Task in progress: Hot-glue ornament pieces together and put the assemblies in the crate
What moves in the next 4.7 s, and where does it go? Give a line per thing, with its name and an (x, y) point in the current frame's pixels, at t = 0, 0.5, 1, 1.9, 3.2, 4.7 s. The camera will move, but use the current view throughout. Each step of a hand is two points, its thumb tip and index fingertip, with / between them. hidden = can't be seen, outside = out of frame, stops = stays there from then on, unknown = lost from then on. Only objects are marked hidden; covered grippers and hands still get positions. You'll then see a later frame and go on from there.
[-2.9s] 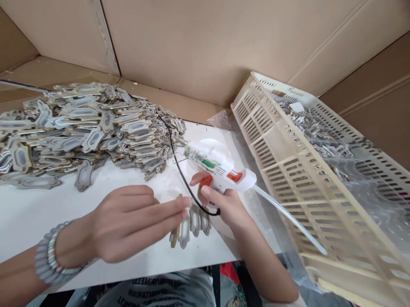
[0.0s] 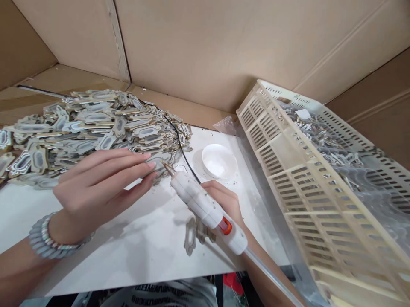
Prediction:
white hot glue gun: (206, 209) (203, 205) (203, 204) (204, 202) (233, 174) (222, 186)
grey ornament piece: (190, 236) (190, 236) (190, 236) (190, 236) (190, 236) (157, 171)
left hand: (149, 173)/(154, 169) (150, 173)/(152, 170) (146, 175)/(155, 168) (147, 174)/(152, 172) (174, 187)/(187, 188) (157, 176)/(159, 175)
right hand: (199, 201)/(194, 205) (201, 203)/(194, 205) (202, 202)/(195, 205) (204, 204)/(201, 207) (216, 176)/(222, 188) (206, 189)/(214, 196)

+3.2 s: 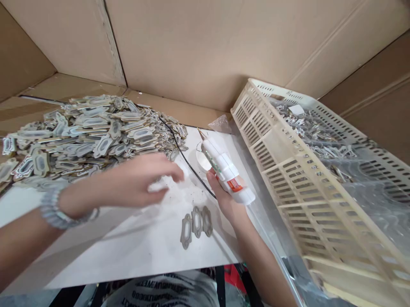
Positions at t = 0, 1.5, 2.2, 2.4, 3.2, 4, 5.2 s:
white hot glue gun: (224, 170) (213, 182) (191, 195) (191, 195) (203, 177) (203, 180) (220, 176)
grey ornament piece: (186, 231) (151, 169) (144, 167) (144, 167) (162, 180) (184, 210) (143, 168)
left hand: (167, 184)/(180, 184) (151, 174)/(153, 173) (147, 169)/(147, 168) (146, 168)/(147, 170) (157, 183)/(157, 179) (169, 222)/(195, 222) (152, 171)/(154, 165)
right hand: (207, 172)/(214, 184) (198, 185)/(206, 191) (191, 197)/(189, 199) (192, 197)/(188, 199) (185, 190)/(192, 190) (188, 207)/(185, 200) (200, 184)/(202, 186)

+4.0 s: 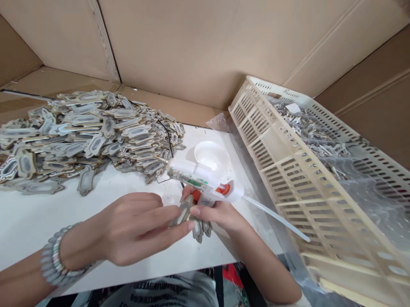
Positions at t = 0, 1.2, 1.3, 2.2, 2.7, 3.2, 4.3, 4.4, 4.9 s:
white hot glue gun: (202, 181) (219, 176) (219, 177) (193, 200) (193, 199) (194, 199) (209, 174) (209, 174) (217, 168)
grey ornament piece: (183, 212) (137, 169) (137, 169) (134, 169) (134, 169) (136, 168) (109, 99) (109, 99) hidden
left hand: (167, 224)/(194, 224) (148, 172)/(150, 165) (148, 169)/(149, 163) (143, 170)/(139, 172) (142, 170)/(142, 171) (140, 169)/(140, 172) (131, 97)/(107, 86) (129, 93)/(105, 84) (183, 231)/(200, 213)
right hand: (187, 210)/(184, 201) (199, 184)/(201, 187) (198, 185)/(205, 190) (193, 201)/(189, 204) (192, 200)/(192, 204) (195, 201)/(196, 206) (201, 180)/(209, 188) (201, 179)/(209, 188) (205, 172)/(216, 183)

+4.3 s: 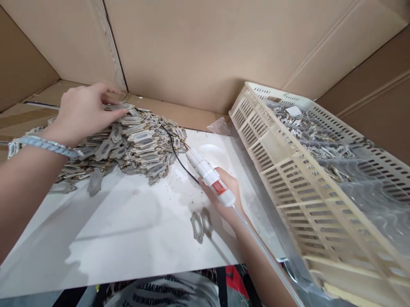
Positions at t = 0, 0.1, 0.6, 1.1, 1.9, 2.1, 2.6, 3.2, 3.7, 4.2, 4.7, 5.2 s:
white hot glue gun: (209, 176) (209, 175) (216, 170) (217, 170) (193, 199) (192, 200) (190, 199) (207, 182) (213, 175) (214, 175) (212, 179) (198, 200)
grey ornament piece: (197, 227) (197, 227) (197, 227) (190, 217) (142, 164) (142, 166) (140, 167) (161, 184) (183, 200) (193, 212) (151, 166) (146, 164)
left hand: (137, 106)/(116, 96) (135, 102)/(115, 95) (185, 231)/(201, 213) (183, 218)/(190, 215) (143, 168)/(143, 167) (142, 171)/(144, 171) (143, 173)/(143, 171) (159, 187)/(162, 188) (179, 216)/(182, 199) unknown
right hand: (201, 181)/(209, 189) (201, 180)/(209, 188) (205, 174)/(216, 184) (206, 173)/(216, 185) (192, 195)/(190, 198) (189, 196)/(190, 200) (191, 196)/(190, 200) (187, 192)/(195, 193) (194, 199)/(187, 190) (203, 191)/(192, 193) (196, 185)/(201, 185) (195, 195)/(193, 198)

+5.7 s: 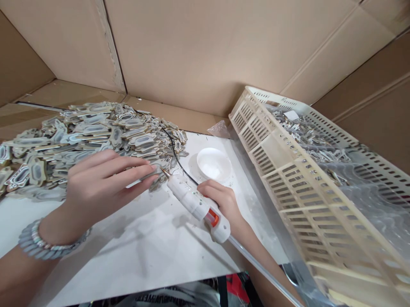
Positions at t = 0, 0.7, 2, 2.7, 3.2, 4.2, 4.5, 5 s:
white hot glue gun: (197, 205) (197, 203) (212, 182) (212, 184) (209, 184) (209, 185) (224, 174) (230, 169)
grey ornament piece: (148, 171) (146, 172) (75, 113) hidden hidden hidden hidden hidden
left hand: (154, 171)/(151, 172) (151, 174)/(150, 176) (79, 110)/(62, 100) (136, 123)/(128, 109) (122, 114)/(114, 110) (95, 116)/(96, 120) (163, 178)/(165, 174) (207, 221)/(215, 222)
right hand: (199, 201)/(196, 205) (197, 202)/(199, 207) (207, 184)/(209, 191) (208, 187)/(208, 189) (208, 189)/(206, 189) (207, 187)/(206, 188) (213, 177)/(216, 185) (218, 173)/(220, 179)

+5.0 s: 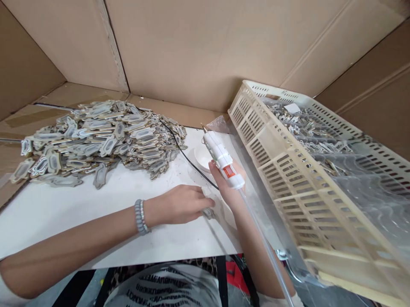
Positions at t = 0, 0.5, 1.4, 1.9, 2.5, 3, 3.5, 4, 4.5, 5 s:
white hot glue gun: (222, 159) (201, 182) (195, 191) (195, 191) (213, 175) (224, 165) (220, 166) (202, 187) (193, 192) (194, 192)
grey ornament piece: (208, 211) (148, 160) (144, 159) (144, 159) (176, 187) (206, 203) (208, 215) (148, 154) (143, 157) (143, 156)
left hand: (202, 208)/(210, 208) (151, 164)/(156, 164) (144, 165)/(145, 165) (142, 167)/(142, 167) (172, 192)/(174, 183) (182, 195)/(204, 203) (188, 205)/(212, 213) (151, 154)/(154, 148) stops
right hand: (211, 162)/(213, 168) (196, 182)/(195, 183) (192, 187)/(190, 189) (196, 184)/(191, 190) (187, 191)/(187, 183) (214, 192)/(197, 197) (211, 184)/(197, 191) (197, 183)/(196, 187) (195, 185)/(191, 192) (196, 185)/(193, 193)

